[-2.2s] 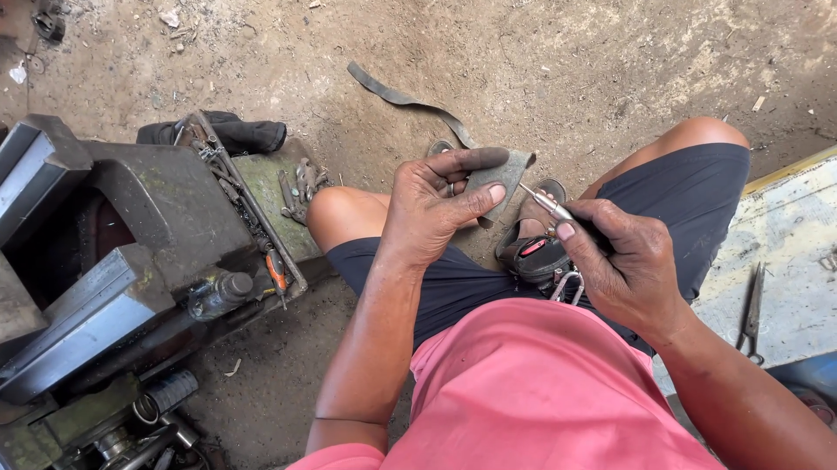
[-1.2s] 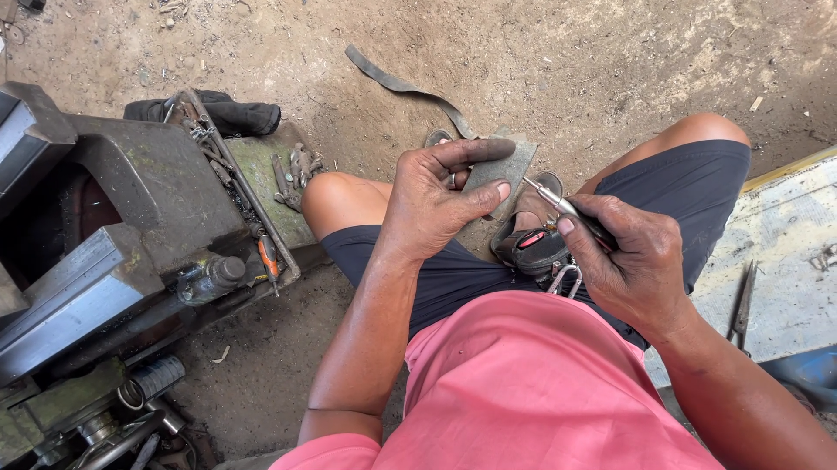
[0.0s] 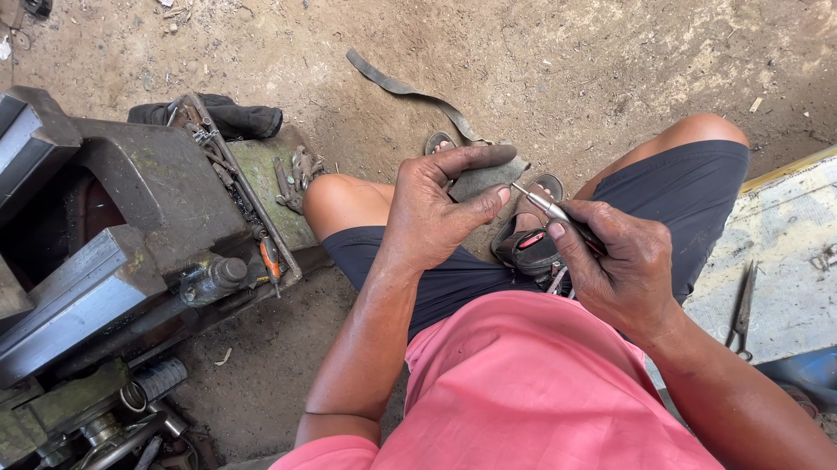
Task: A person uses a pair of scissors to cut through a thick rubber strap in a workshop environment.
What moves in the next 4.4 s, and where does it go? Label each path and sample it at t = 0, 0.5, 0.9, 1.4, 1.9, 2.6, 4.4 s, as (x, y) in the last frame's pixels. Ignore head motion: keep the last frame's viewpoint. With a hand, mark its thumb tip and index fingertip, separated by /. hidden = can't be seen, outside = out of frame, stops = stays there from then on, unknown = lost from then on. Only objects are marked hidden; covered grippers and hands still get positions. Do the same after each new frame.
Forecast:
long gray rubber strap: (489, 178) (490, 175) (491, 177) (489, 178) (472, 184) (501, 101) hidden
pointed silver metal tool: (549, 209) (551, 209) (548, 213) (548, 212) (534, 202) (601, 110) (813, 270)
left hand: (510, 193)/(508, 148) (505, 189)/(504, 148) (507, 192)/(503, 150) (510, 193)/(509, 151) (506, 192)/(505, 156) (520, 44)/outside unknown
right hand: (559, 219)/(556, 216) (559, 219)/(556, 216) (557, 222)/(551, 219) (558, 223)/(554, 220) (545, 211)/(539, 208) (509, 135)/(544, 82) (785, 274)/(785, 291)

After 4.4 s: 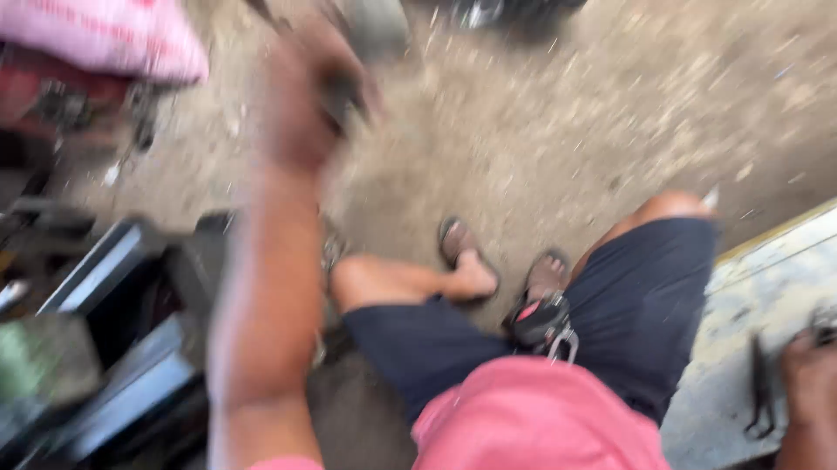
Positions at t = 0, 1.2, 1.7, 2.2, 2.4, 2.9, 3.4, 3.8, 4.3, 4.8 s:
long gray rubber strap: hidden (432, 199) (503, 193) (478, 216) (472, 219) (482, 217) stops
dark metal scissors: (760, 385) (760, 385) (760, 385) (760, 385) (760, 385) (753, 390) (752, 392) (747, 382) (736, 393) (781, 392)

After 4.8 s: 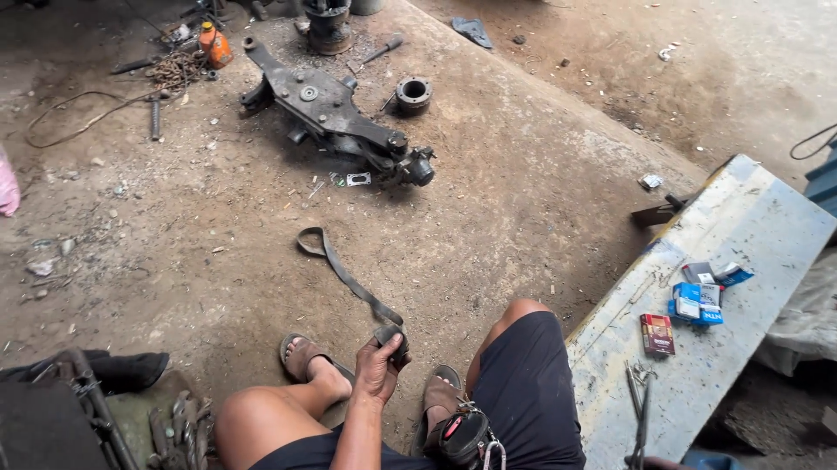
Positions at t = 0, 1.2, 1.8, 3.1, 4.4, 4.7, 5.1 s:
dark metal scissors: (642, 431) (451, 386) (441, 380) (433, 379) stops
left hand: (401, 336)/(396, 330) (417, 343)/(405, 314) (418, 348)/(413, 331) (416, 351)/(406, 323) (419, 360)/(403, 344) (405, 360)/(392, 345) (414, 356)/(399, 341)
right hand: (639, 451)/(631, 434) (466, 436)/(456, 401) (458, 434)/(454, 401) (457, 435)/(458, 410) (462, 440)/(461, 418) stops

